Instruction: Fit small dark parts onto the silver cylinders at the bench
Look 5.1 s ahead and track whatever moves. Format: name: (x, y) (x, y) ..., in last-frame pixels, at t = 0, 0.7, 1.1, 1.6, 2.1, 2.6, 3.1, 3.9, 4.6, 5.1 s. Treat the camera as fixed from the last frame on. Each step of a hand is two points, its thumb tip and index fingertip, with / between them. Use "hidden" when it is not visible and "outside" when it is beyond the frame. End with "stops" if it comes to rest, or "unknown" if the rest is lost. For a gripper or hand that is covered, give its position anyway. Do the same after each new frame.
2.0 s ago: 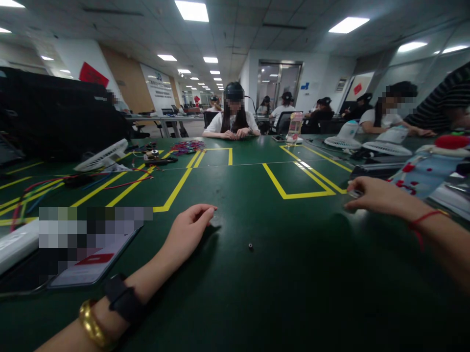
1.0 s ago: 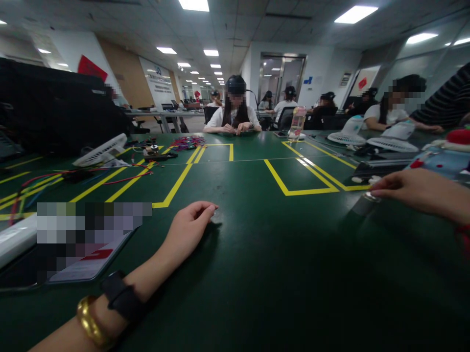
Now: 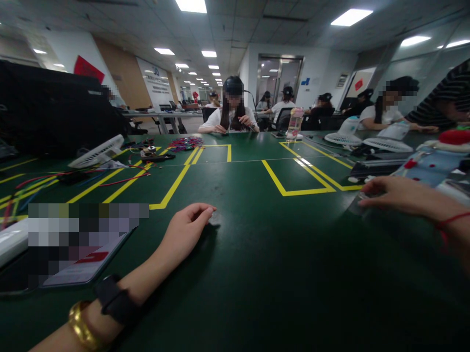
silver metal cylinder: (357, 204) (256, 240) (257, 240) (267, 237) (348, 204) (351, 204) (351, 204) hidden (257, 241) (263, 241)
small dark ring-shaped part: (330, 207) (257, 233) (257, 230) (252, 245) (251, 248) (312, 217) (358, 193) hidden (258, 233) (251, 226)
left hand: (213, 209)/(216, 211) (219, 211)/(224, 210) (256, 223)/(259, 224) (253, 249)/(254, 238) (218, 210)/(220, 213) (219, 212)/(220, 216) (219, 212)/(219, 216) (220, 213)/(220, 217) (226, 213)/(229, 214) (250, 228)/(252, 228)
right hand: (362, 200)/(366, 191) (260, 256)/(253, 223) (259, 256)/(252, 234) (268, 246)/(266, 228) (347, 204)/(347, 196) (264, 240)/(257, 244) (360, 189)/(365, 193) unknown

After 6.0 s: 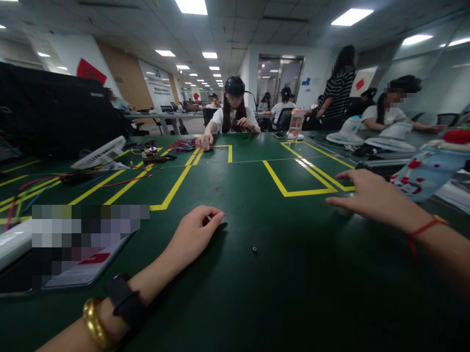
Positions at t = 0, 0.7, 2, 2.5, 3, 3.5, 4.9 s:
silver metal cylinder: (331, 205) (350, 205) (350, 205) (344, 204) (259, 247) (259, 248) (346, 203)
small dark ring-shaped part: (255, 249) (359, 193) (350, 194) (315, 211) (260, 239) (263, 236) hidden
left hand: (222, 213)/(223, 217) (222, 215)/(223, 220) (223, 216)/(223, 221) (223, 217)/(224, 221) (223, 216)/(225, 220) (260, 233)/(263, 235) (222, 214)/(224, 218)
right hand: (327, 202)/(331, 188) (359, 191)/(362, 193) (349, 193)/(353, 191) (342, 202)/(345, 192) (265, 263)/(252, 235) (262, 267)/(253, 237) (262, 254)/(251, 248)

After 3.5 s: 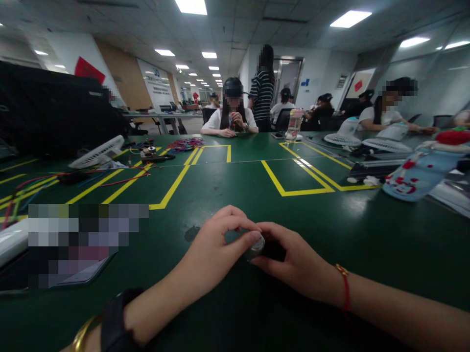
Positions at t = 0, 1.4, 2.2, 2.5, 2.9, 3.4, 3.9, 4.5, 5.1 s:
silver metal cylinder: (256, 245) (342, 202) (342, 202) (342, 202) (342, 202) (339, 202) (255, 243) (256, 242) (281, 218)
small dark ring-shaped part: (260, 235) hidden (352, 190) (348, 192) (330, 200) (300, 214) (256, 235) (258, 231) (252, 249)
left hand: (257, 231)/(260, 233) (220, 212)/(222, 217) (221, 213)/(222, 219) (220, 214)/(222, 220) (221, 214)/(223, 219) (221, 214)/(223, 221) (222, 214)/(223, 220) (255, 226)/(258, 229) (242, 231)/(245, 229)
right hand: (258, 264)/(250, 235) (259, 252)/(249, 247) (351, 190)/(355, 192) (347, 190)/(354, 191) (344, 191)/(349, 188) (346, 199)/(344, 188) (261, 252)/(251, 234) (258, 260)/(251, 232) (283, 228)/(280, 210)

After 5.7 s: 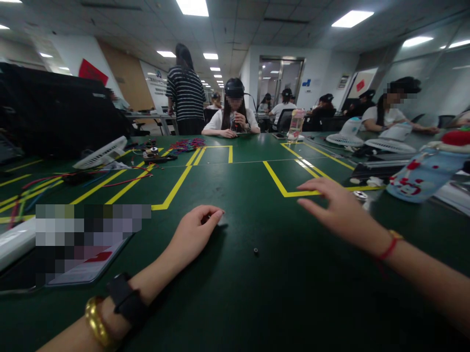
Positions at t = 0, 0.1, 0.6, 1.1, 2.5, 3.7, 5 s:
silver metal cylinder: (358, 198) (358, 198) (358, 198) (358, 198) (258, 239) hidden (347, 199)
small dark ring-shaped part: (256, 251) (256, 251) (360, 191) hidden (262, 230) (255, 246) hidden
left hand: (222, 212)/(223, 214) (222, 212)/(223, 215) (220, 211)/(222, 215) (220, 211)/(222, 215) (260, 226)/(262, 228) (215, 200)/(218, 203) (216, 203)/(219, 206)
right hand: (305, 206)/(302, 195) (273, 238)/(263, 228) (364, 190)/(363, 190) unknown

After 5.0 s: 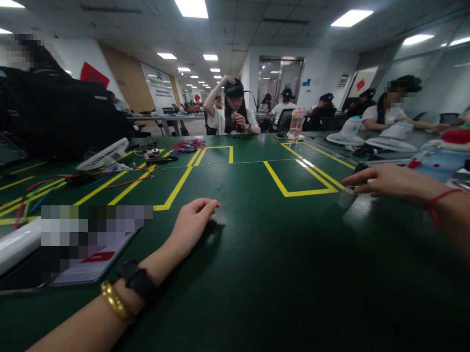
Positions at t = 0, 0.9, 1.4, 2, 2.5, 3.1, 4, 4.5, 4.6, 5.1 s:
silver metal cylinder: (347, 198) (258, 239) (260, 239) (278, 230) hidden hidden (359, 203) (359, 203) (358, 203) (272, 225)
small dark ring-shaped part: hidden hidden (262, 229) (258, 245) (257, 247) (310, 219) (362, 192) hidden hidden hidden
left hand: (217, 203)/(220, 206) (223, 210)/(225, 215) (258, 228)/(264, 226) (255, 239)/(258, 234) (227, 213)/(229, 216) stops

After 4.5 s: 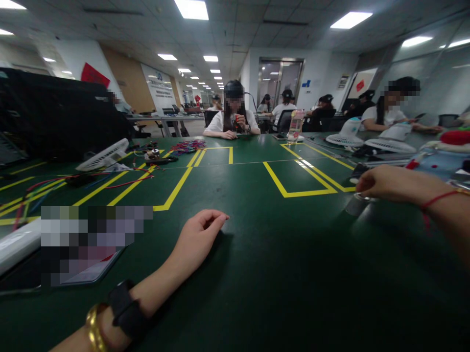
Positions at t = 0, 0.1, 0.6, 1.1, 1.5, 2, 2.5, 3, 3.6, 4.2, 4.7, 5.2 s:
silver metal cylinder: (357, 204) (357, 204) (271, 225) (260, 240) (263, 239) (282, 223) hidden hidden (356, 203) (356, 203) (312, 197) (260, 237)
small dark ring-shaped part: hidden hidden hidden (260, 232) (254, 221) (256, 247) (256, 247) (311, 218) (360, 192) (361, 191) (319, 207) (261, 229)
left hand: (226, 215)/(228, 220) (226, 216)/(228, 219) (226, 216)/(229, 220) (255, 228)/(259, 228) (252, 222)/(255, 224) (239, 225)/(244, 224) (225, 213)/(228, 217) (224, 214)/(227, 219) (224, 215)/(227, 220) (225, 215)/(228, 220) (225, 215)/(228, 220) (229, 217)/(234, 218)

